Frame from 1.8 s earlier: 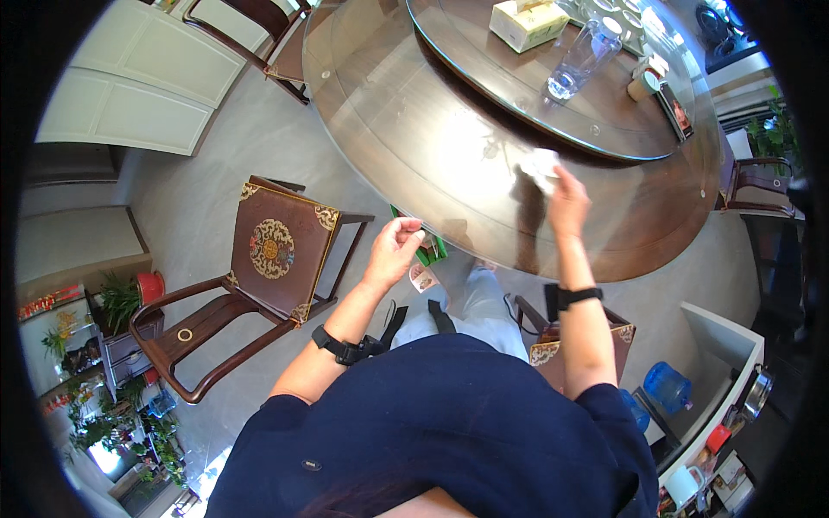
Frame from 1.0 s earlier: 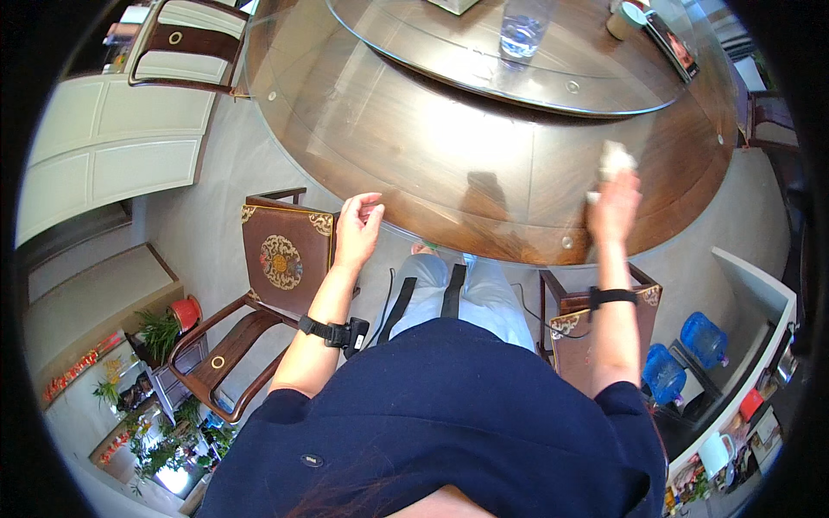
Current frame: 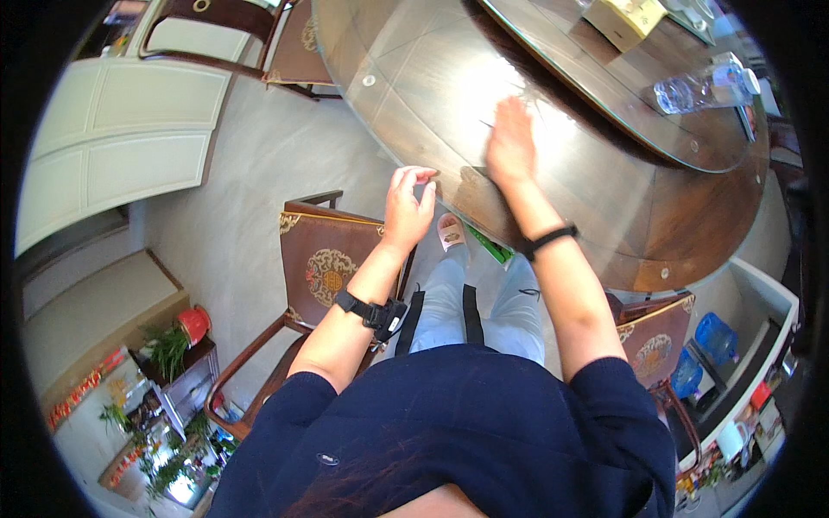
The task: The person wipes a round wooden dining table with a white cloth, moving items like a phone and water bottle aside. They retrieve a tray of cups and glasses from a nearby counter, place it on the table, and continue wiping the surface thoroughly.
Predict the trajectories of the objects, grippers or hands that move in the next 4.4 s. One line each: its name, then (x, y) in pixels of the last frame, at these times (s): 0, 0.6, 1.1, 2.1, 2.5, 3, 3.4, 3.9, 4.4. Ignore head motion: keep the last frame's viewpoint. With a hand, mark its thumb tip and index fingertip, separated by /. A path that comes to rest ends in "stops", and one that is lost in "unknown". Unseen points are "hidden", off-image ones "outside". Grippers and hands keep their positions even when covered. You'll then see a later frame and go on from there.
white cloth: (510, 104) (510, 94) (658, 174) (436, 122) (675, 259) (549, 215) (557, 238) (694, 255) (631, 223)
left hand: (431, 185)/(430, 174) (449, 132)/(428, 106) (450, 136)/(428, 111) (443, 130)/(421, 108) (439, 128)/(417, 106) (430, 121)/(409, 100) (494, 171)/(484, 141) (519, 197)/(512, 165) (518, 198)/(509, 165)
right hand: (503, 132)/(505, 105) (497, 126)/(508, 101) (627, 169)/(637, 173) (458, 153)/(455, 125) (660, 267)/(672, 257) (554, 246)/(566, 222) (550, 265)/(568, 244) (686, 257)/(697, 254) (624, 247)/(643, 229)

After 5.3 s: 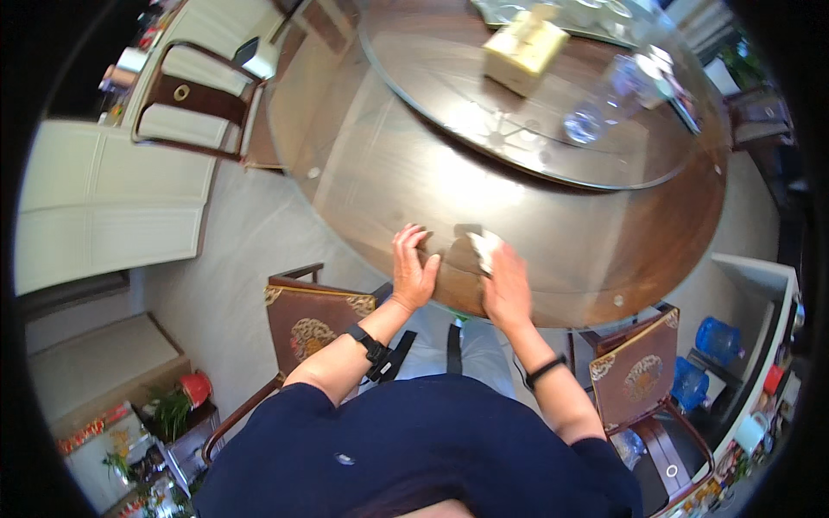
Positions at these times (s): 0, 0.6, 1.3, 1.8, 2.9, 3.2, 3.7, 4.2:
white cloth: (486, 249) (425, 219) (418, 210) (462, 176) (502, 119) (384, 109) (383, 114) hidden
left hand: (438, 255)/(423, 232) (318, 281)/(304, 271) (347, 344)/(330, 332) (412, 295)/(396, 280) (342, 150)/(336, 134) (346, 112)/(344, 98) (374, 81)/(369, 66) (376, 87)/(370, 69)
right hand: (486, 280)/(497, 251) (413, 245)/(431, 213) (413, 235)/(423, 203) (458, 207)/(472, 179) (482, 124)/(501, 119) (384, 129)/(395, 107) (370, 137)/(396, 118) (500, 119)/(520, 127)

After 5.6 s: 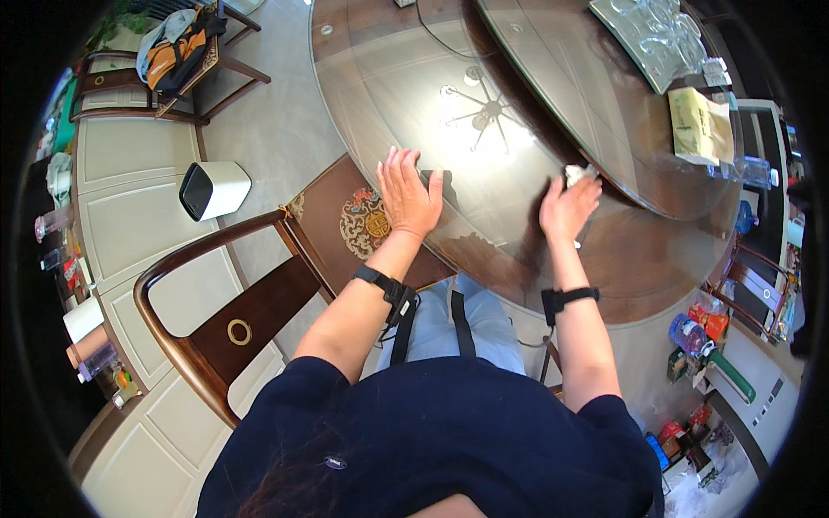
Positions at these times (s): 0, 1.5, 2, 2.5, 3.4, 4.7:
white cloth: (578, 177) (464, 75) (370, 56) (473, 240) (461, 260) (517, 261)
left hand: (439, 171)/(414, 152) (446, 179)/(416, 156) (443, 178)/(408, 155) (401, 198)/(368, 182) (385, 233)/(368, 219) (528, 288)/(531, 262)
right hand: (555, 177)/(590, 172) (447, 100)/(470, 68) (375, 81)/(372, 52) (494, 248)/(466, 233) (480, 268)/(453, 253) (536, 278)/(537, 262)

